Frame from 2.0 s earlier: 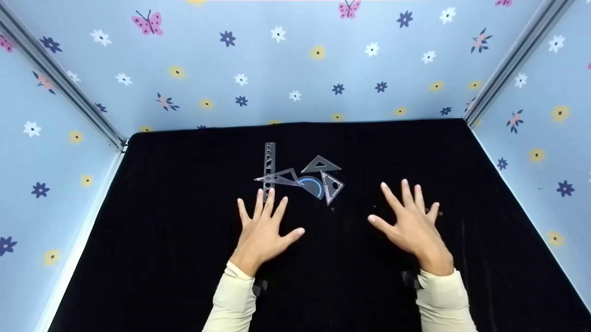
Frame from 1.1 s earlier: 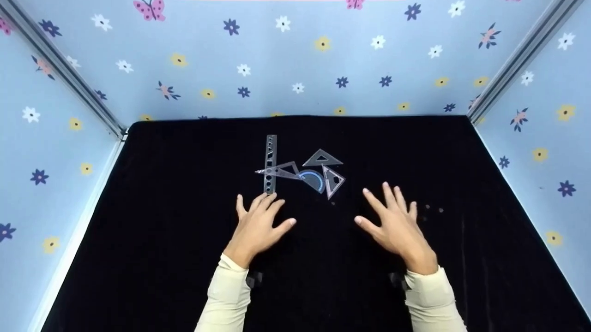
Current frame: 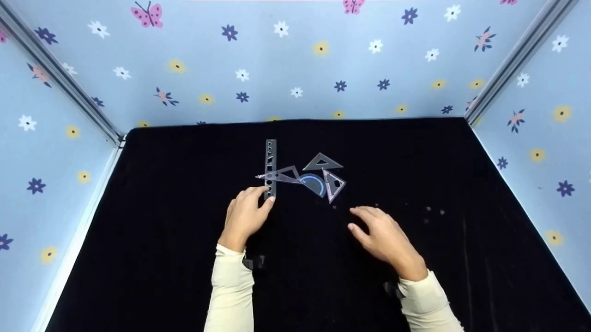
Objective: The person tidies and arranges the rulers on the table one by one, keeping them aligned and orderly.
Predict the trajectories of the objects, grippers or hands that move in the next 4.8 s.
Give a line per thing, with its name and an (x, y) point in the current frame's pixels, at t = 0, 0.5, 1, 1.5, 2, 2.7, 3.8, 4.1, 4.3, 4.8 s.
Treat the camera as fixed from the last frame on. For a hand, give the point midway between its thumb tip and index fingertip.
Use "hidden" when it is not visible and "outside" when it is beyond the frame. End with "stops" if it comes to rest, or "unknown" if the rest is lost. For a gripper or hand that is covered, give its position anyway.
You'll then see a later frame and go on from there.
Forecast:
left hand: (265, 188) (262, 189) (263, 192) (263, 193) (262, 194) (254, 181) (258, 155) (258, 150) (260, 147) (263, 143)
right hand: (344, 213) (333, 217) (313, 209) (294, 207) (278, 203) (273, 200) (271, 197) stops

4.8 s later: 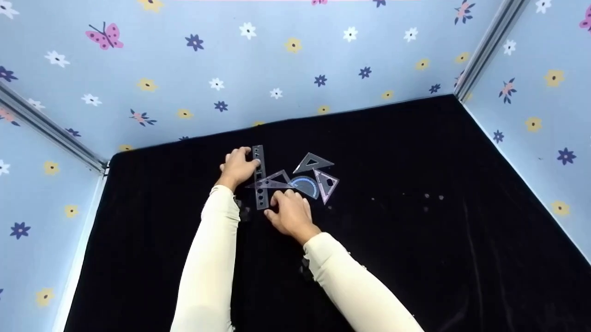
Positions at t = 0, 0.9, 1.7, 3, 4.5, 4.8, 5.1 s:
clear straight stencil ruler: (260, 177) (260, 177) (260, 177) (257, 183) (246, 202) (247, 205) (248, 209)
left hand: (249, 150) (250, 150) (252, 149) (243, 151) (210, 179) (210, 184) (210, 188)
right hand: (263, 204) (264, 203) (265, 201) (266, 203) (268, 209) (270, 210) (273, 213)

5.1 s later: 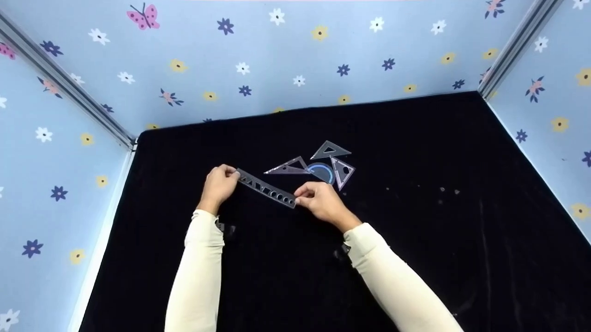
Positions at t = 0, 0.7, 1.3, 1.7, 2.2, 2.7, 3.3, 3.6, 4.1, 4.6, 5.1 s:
clear straight stencil ruler: (266, 189) (272, 200) (278, 210) (278, 215) (279, 217) (278, 217) stops
left hand: (230, 168) (238, 174) (251, 175) (256, 176) (263, 175) (264, 173) (260, 174) (259, 175) (257, 175) (254, 174) (250, 173)
right hand: (289, 195) (291, 212) (291, 232) (286, 241) (283, 246) (280, 249) (277, 252) (276, 254) (277, 255) (279, 252) (282, 244)

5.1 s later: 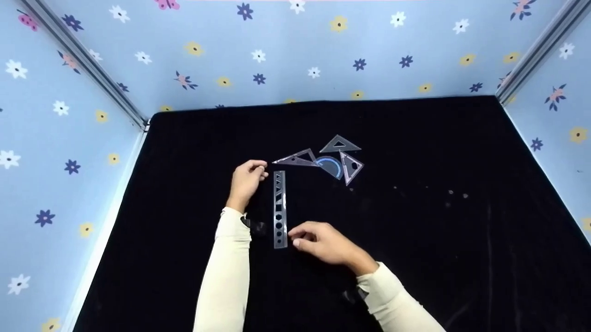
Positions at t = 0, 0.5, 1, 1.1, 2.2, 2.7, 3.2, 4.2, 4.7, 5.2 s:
right hand: (286, 233) (306, 194) (307, 179) (307, 179) (310, 168) (310, 170) stops

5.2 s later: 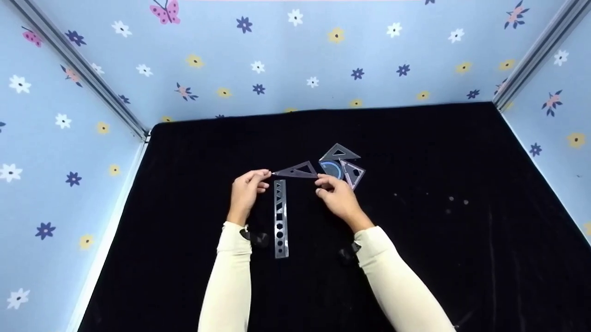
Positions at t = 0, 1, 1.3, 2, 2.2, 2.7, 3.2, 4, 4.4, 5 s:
long narrow pinkish set square: (300, 172) (299, 171) (300, 171) (302, 176) (303, 179) (304, 187) (305, 190) (306, 193) (310, 196) (314, 203)
left hand: (259, 168) (258, 170) (258, 170) (262, 169) (262, 170) (265, 171) (267, 172) (270, 172) (274, 173) (282, 178)
right hand: (310, 183) (312, 181) (312, 181) (316, 181) (316, 185) (315, 190) (313, 192) (312, 197) (318, 197) (322, 203)

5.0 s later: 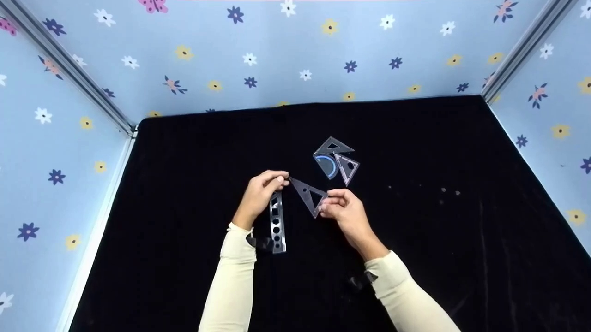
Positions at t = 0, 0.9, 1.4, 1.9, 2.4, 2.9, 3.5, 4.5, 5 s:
long narrow pinkish set square: (310, 196) (311, 205) (314, 208) (317, 216) (323, 224) (325, 225) (325, 223) (327, 222) (325, 229)
left hand: (278, 172) (282, 174) (281, 175) (282, 194) (284, 204) (286, 211) (287, 214) (288, 220) (289, 230)
right hand: (318, 196) (319, 207) (322, 207) (328, 211) (334, 218) stops

